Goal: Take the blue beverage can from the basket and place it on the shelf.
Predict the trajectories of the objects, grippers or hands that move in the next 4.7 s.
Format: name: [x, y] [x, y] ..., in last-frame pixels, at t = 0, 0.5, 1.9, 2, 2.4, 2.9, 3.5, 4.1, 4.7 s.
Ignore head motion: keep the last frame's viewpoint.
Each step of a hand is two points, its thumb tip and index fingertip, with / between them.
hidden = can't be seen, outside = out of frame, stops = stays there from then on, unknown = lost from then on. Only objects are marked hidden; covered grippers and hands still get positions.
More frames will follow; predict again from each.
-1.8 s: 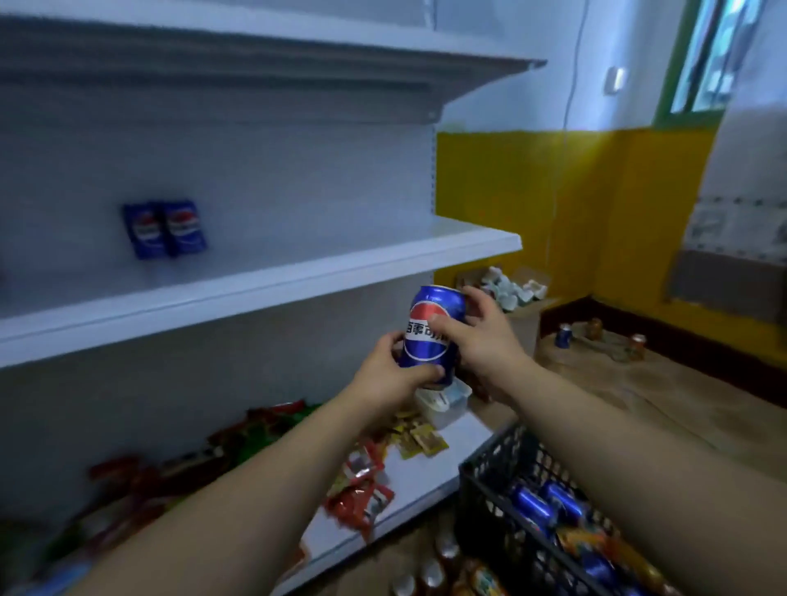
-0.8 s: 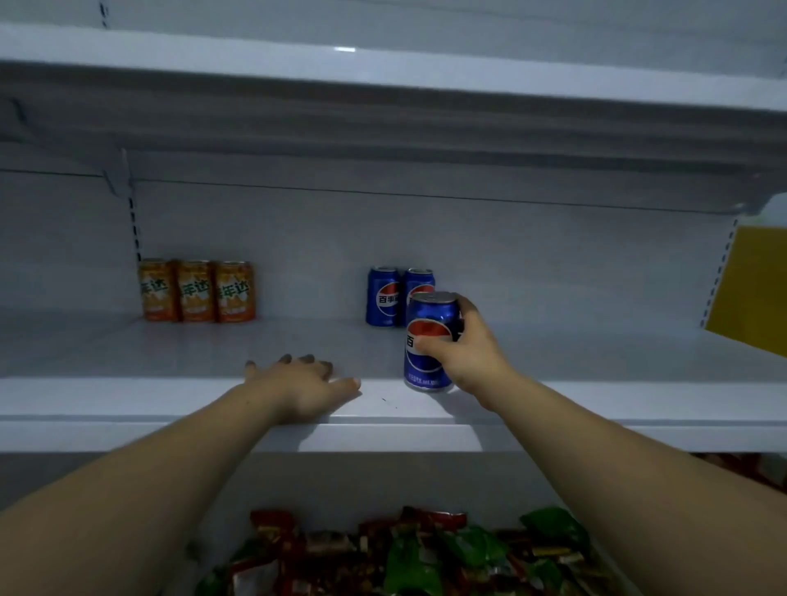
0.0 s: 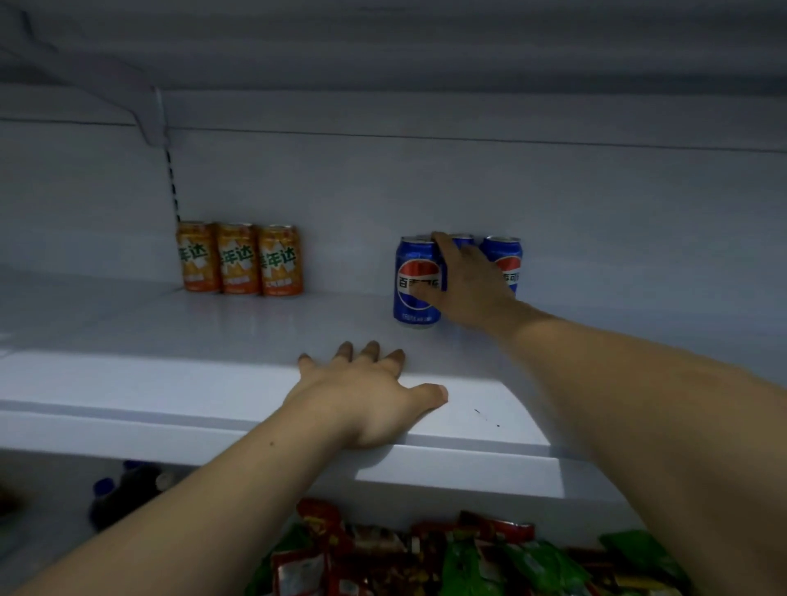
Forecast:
blue Pepsi can: [418, 281] [413, 271] hidden hidden hidden hidden hidden [403, 261] [403, 261]
blue Pepsi can: hidden hidden hidden hidden hidden outside hidden hidden [655, 412]

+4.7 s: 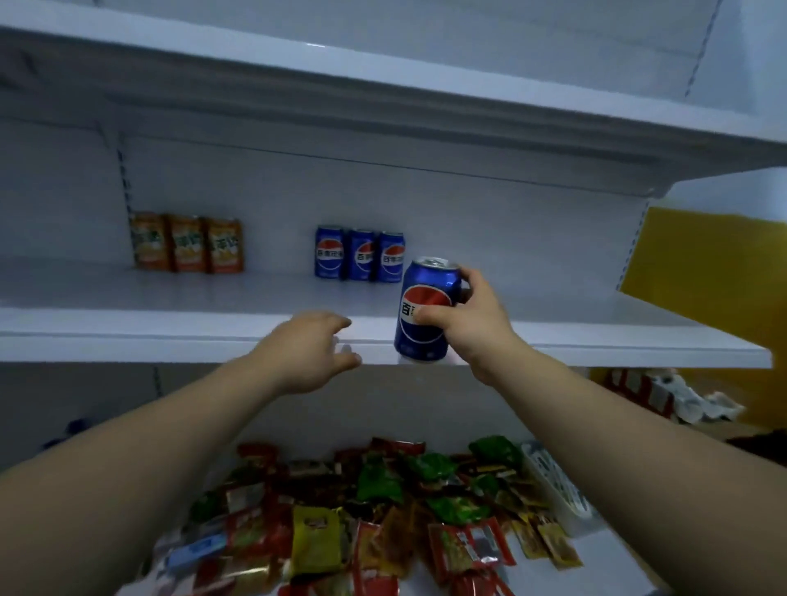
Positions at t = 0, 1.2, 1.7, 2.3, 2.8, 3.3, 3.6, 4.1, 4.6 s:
blue Pepsi can: [427, 308] [331, 260] [333, 258] stops
left hand: [364, 352]/[350, 313] [322, 321]/[307, 305] [323, 321]/[308, 304] [358, 334]/[339, 319] outside/[727, 525] outside outside outside outside
right hand: [412, 311]/[444, 263] [325, 269]/[341, 258] [327, 266]/[345, 255] [422, 299]/[449, 286] outside outside outside outside outside

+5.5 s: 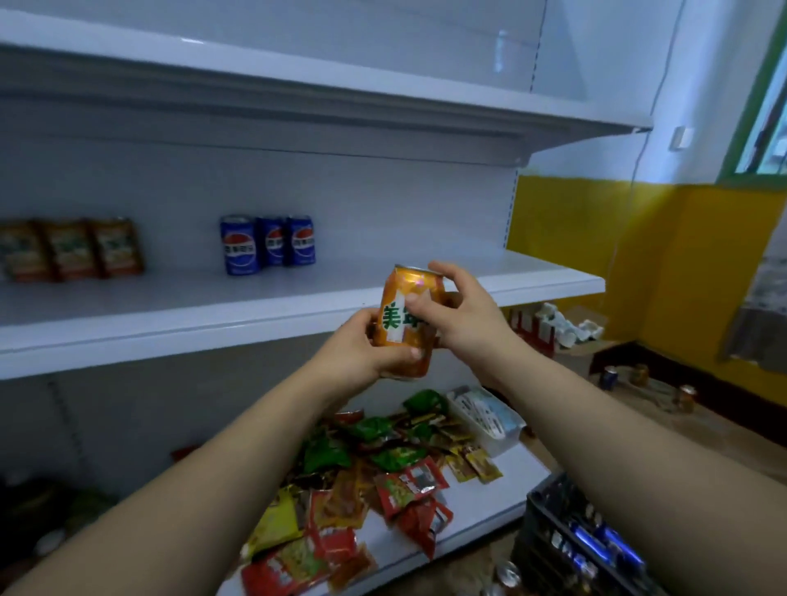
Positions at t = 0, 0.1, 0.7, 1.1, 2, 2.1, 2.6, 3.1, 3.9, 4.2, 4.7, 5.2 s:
orange Mirinda can: [408, 322] [374, 306] [194, 276] [100, 268] [8, 264] [6, 264] [5, 259] [7, 246] stops
orange Mirinda can: outside outside outside outside outside outside outside outside outside outside outside [651, 573]
left hand: [419, 355]/[400, 317] [385, 337]/[368, 307] [76, 321]/[44, 321] [57, 324]/[48, 311] [55, 324]/[43, 309] [56, 325]/[43, 309] [55, 326]/[42, 309] [62, 324]/[47, 317] [660, 533]/[636, 505] [699, 585]/[677, 563] outside/[651, 588] [630, 567]/[612, 532]
right hand: [405, 298]/[424, 261] [366, 297]/[388, 250] [186, 277]/[209, 228] [84, 273]/[121, 219] outside/[34, 223] outside/[32, 223] outside/[41, 218] [153, 277]/[183, 252] [704, 496]/[725, 486] [744, 595]/outside outside [657, 571]/[678, 569]

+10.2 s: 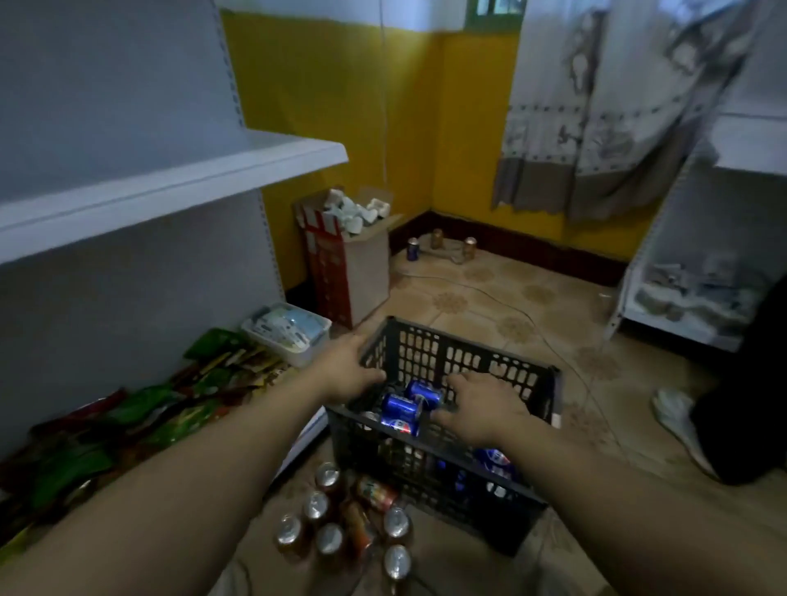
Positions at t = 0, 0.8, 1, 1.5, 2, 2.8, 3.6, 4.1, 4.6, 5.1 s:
blue Pepsi can: hidden [452, 465] [450, 471] [420, 393] [129, 279] outside outside outside outside outside
left hand: [386, 373]/[371, 334] [417, 453]/[419, 432] [416, 455]/[419, 438] [412, 417]/[419, 369] [147, 357]/[109, 289] outside outside outside outside [63, 419]/[79, 358]
right hand: [426, 410]/[445, 378] [445, 468]/[456, 461] [440, 480]/[450, 465] [416, 399]/[416, 375] [105, 248]/[182, 195] outside outside outside outside [120, 280]/[187, 231]

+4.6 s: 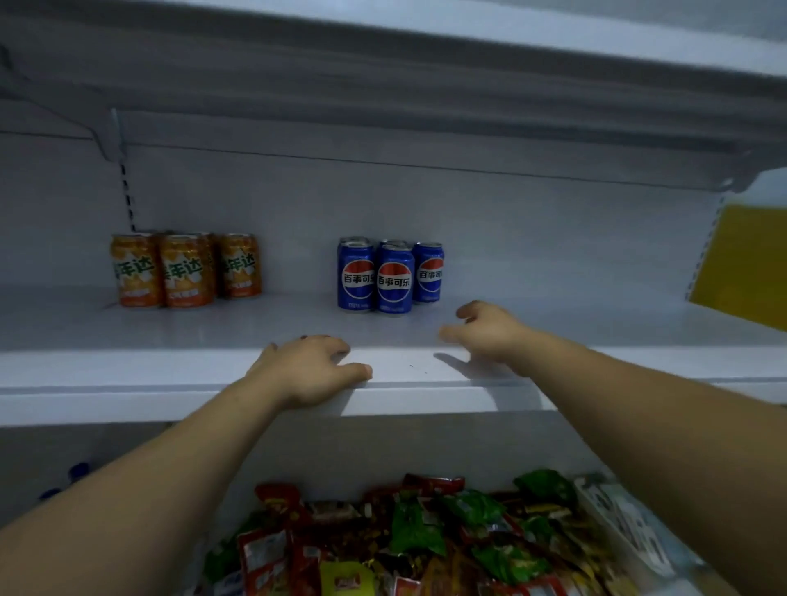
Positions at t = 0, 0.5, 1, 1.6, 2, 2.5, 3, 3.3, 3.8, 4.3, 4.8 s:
orange Mirinda can: hidden hidden hidden outside outside outside [552, 442] [274, 353] [232, 299] [225, 278] [230, 275]
left hand: [371, 362]/[350, 343] outside outside outside outside outside [587, 453]/[515, 348] [299, 360]/[249, 277] [240, 298]/[204, 247] [227, 275]/[194, 232] [242, 283]/[209, 229]
right hand: [438, 329]/[458, 314] outside outside outside outside outside [550, 567]/[570, 431] [372, 457]/[394, 371] [297, 368]/[320, 340] stops

